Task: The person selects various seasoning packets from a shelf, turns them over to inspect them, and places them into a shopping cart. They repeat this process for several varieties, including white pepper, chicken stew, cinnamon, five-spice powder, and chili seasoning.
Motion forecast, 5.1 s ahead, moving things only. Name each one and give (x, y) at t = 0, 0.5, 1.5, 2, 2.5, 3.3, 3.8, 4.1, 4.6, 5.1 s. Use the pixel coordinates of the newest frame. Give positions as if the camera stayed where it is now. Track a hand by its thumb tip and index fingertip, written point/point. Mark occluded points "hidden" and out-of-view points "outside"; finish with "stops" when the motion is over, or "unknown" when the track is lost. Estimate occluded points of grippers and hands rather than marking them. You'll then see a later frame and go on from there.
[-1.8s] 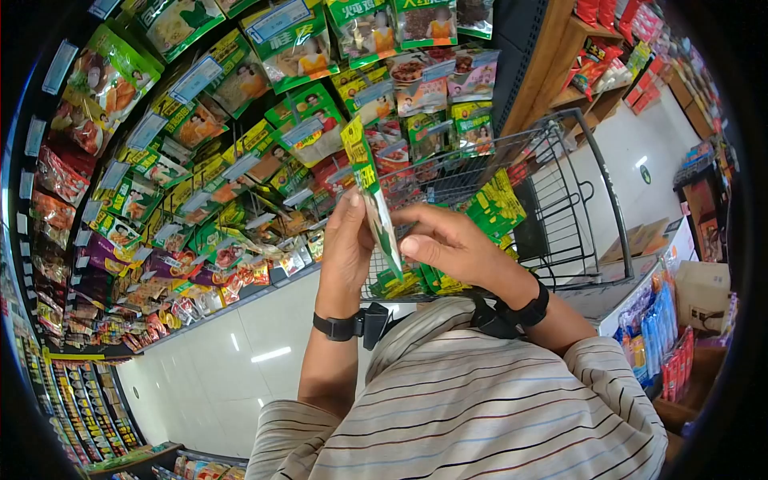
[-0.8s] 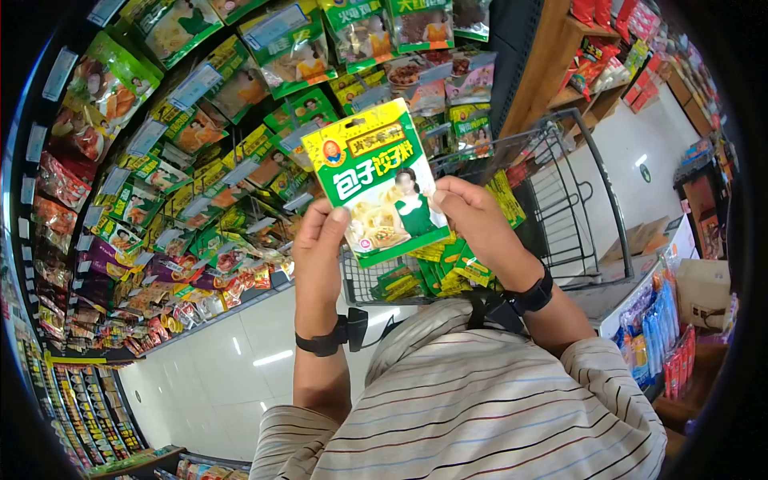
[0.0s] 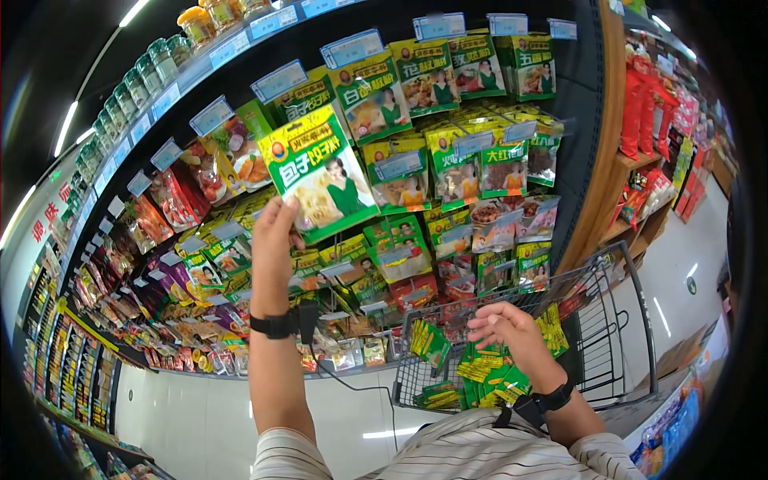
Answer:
green and yellow dumpling seasoning packet: (318, 175) (319, 154) (297, 151) (301, 121) (308, 124) (311, 122) hidden hidden hidden hidden
left hand: (292, 200)/(300, 204) (293, 172)/(300, 173) (269, 172)/(280, 175) (276, 139)/(285, 143) (278, 139)/(288, 145) (287, 143)/(277, 141) (395, 302)/(396, 301) (434, 359)/(431, 358) (460, 375)/(457, 375) (464, 385)/(458, 385)
right hand: (493, 317)/(480, 315) (482, 219)/(465, 218) (299, 57)/(288, 63) (296, 58)/(286, 62) (297, 65)/(289, 67) (385, 135)/(365, 133) (520, 291)/(502, 291) (534, 317)/(520, 317) (546, 331)/(534, 333) (530, 359)/(524, 362)

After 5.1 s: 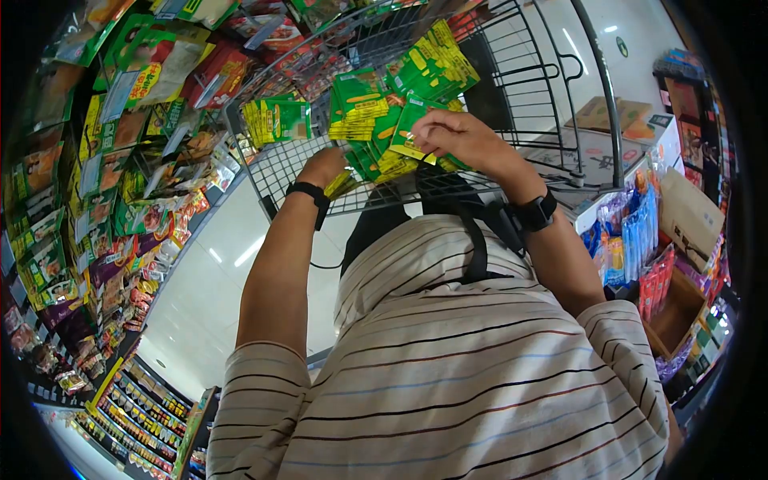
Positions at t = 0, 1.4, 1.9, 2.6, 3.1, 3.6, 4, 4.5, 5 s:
green and yellow white pepper packet: hidden (325, 166) (326, 163) (319, 170) (339, 185) (336, 155) (334, 150) (340, 150) (304, 145)
left hand: (345, 161)/(338, 161) (344, 166)/(326, 164) (352, 170)/(335, 172) (318, 149)/(314, 153) (320, 164)/(320, 169) (315, 155)/(317, 147) (318, 174)/(319, 161) (301, 151)/(300, 139) (223, 157)/(245, 124)
right hand: (425, 133)/(415, 135) (395, 127)/(388, 133) (398, 134)/(395, 145) (351, 163)/(339, 136) (361, 173)/(360, 168) (409, 143)/(403, 146) (417, 135)/(411, 141) (376, 146)/(363, 98) (342, 106)/(323, 92)

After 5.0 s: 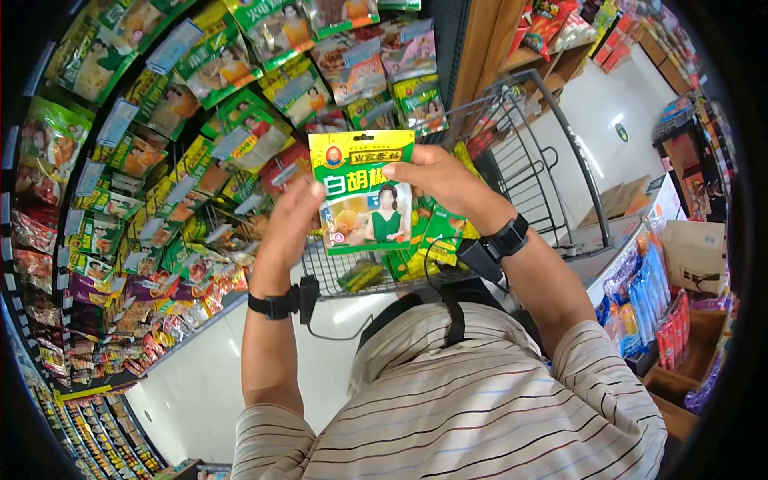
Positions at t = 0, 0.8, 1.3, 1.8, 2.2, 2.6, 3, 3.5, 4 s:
green and yellow white pepper packet: (364, 192) (312, 80) (268, 44) (278, 25) (258, 19) (142, 21) (59, 92) (40, 170) (34, 163)
left hand: (321, 185)/(330, 179) (297, 143)/(293, 119) (266, 106)/(264, 94) (267, 86)/(273, 75) (223, 67)/(239, 68) (122, 66)/(141, 49) (47, 142)/(63, 119) (80, 141)/(85, 133) (62, 149)/(76, 116)
right hand: (386, 169)/(376, 167) (348, 101)/(334, 94) (323, 86)/(306, 70) (334, 59)/(316, 52) (319, 50)/(294, 42) (198, 21)/(202, 31) (100, 1)/(116, 14) (47, 108)/(64, 108) (40, 90)/(55, 97)

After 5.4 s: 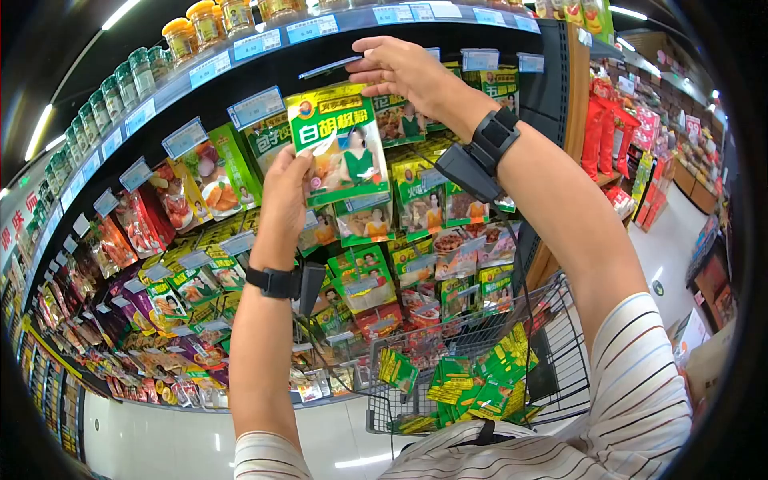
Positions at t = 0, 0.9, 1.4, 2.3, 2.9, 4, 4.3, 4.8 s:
green and yellow chicken stew seasoning packet: hidden hidden hidden (501, 389) (496, 396) (540, 301) (540, 297) (517, 287)
left hand: (309, 150)/(314, 147) (322, 134)/(325, 137) (324, 153)/(314, 153) (480, 391)/(476, 388) (477, 415)/(475, 413) (507, 283)/(504, 279) (522, 311)/(522, 300) (499, 313)/(496, 303)
right hand: (370, 52)/(356, 48) (368, 74)/(362, 65) (440, 152)/(423, 147) (557, 337)/(548, 335) (536, 375)/(532, 378) (552, 303)/(542, 304) (551, 305)/(540, 302) (531, 317)/(521, 306)

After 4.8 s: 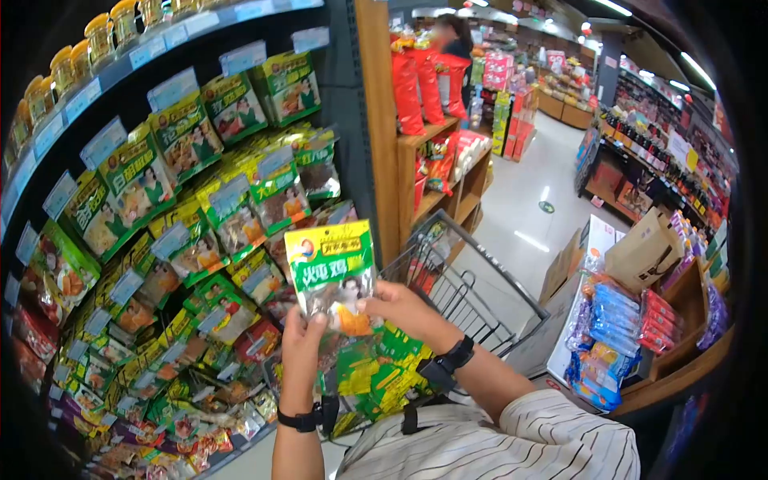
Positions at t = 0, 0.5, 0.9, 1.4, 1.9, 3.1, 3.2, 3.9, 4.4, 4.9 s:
green and yellow chicken stew seasoning packet: (334, 280) (316, 293) (316, 295) (310, 297) (305, 311) (305, 308) (304, 308) (270, 341) (255, 339) (257, 330)
left hand: (320, 314)/(318, 302) (308, 331)/(302, 316) (309, 336)/(301, 322) (307, 339)/(275, 316) (300, 350)/(276, 327) (304, 348)/(280, 327) (306, 348)/(280, 326) (279, 357)/(294, 339) (265, 349)/(286, 329) (264, 340)/(288, 320)
right hand: (361, 306)/(349, 296) (347, 320)/(338, 311) (349, 324)/(338, 311) (342, 328)/(332, 313) (338, 329)/(329, 319) (337, 327)/(330, 319) (334, 326)/(327, 318) (302, 388)/(282, 360) (297, 397)/(278, 376) (300, 388)/(283, 372)

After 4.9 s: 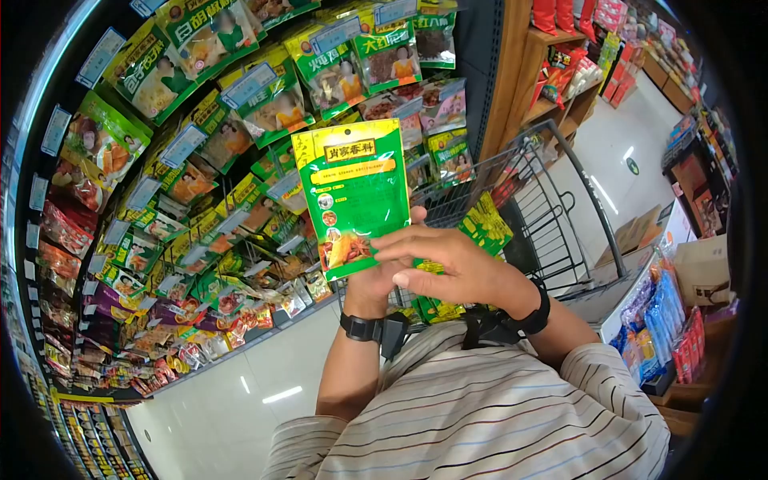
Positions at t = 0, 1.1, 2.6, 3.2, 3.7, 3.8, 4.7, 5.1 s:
green and yellow chicken stew seasoning packet: (355, 197) (362, 166) (337, 80) (342, 73) (345, 72) (343, 73) (335, 57) (325, 56)
blue and white price tag holder: (335, 35) (335, 35) (329, 17) (337, 30) (338, 35) (337, 31) (332, 40) (332, 40)
left hand: (359, 212)/(393, 190) (351, 189)/(349, 175) (326, 90)/(331, 85) (333, 83)/(335, 78) (333, 84)/(334, 79) (332, 84)/(335, 81) (356, 87)/(346, 65) (347, 73)/(328, 52)
right hand: (402, 281)/(383, 257) (409, 178)/(412, 187) outside (364, 9)/(359, 15) (368, 15)/(360, 26) (371, 7)/(359, 20) (373, 52)/(364, 61) (394, 75)/(384, 85)

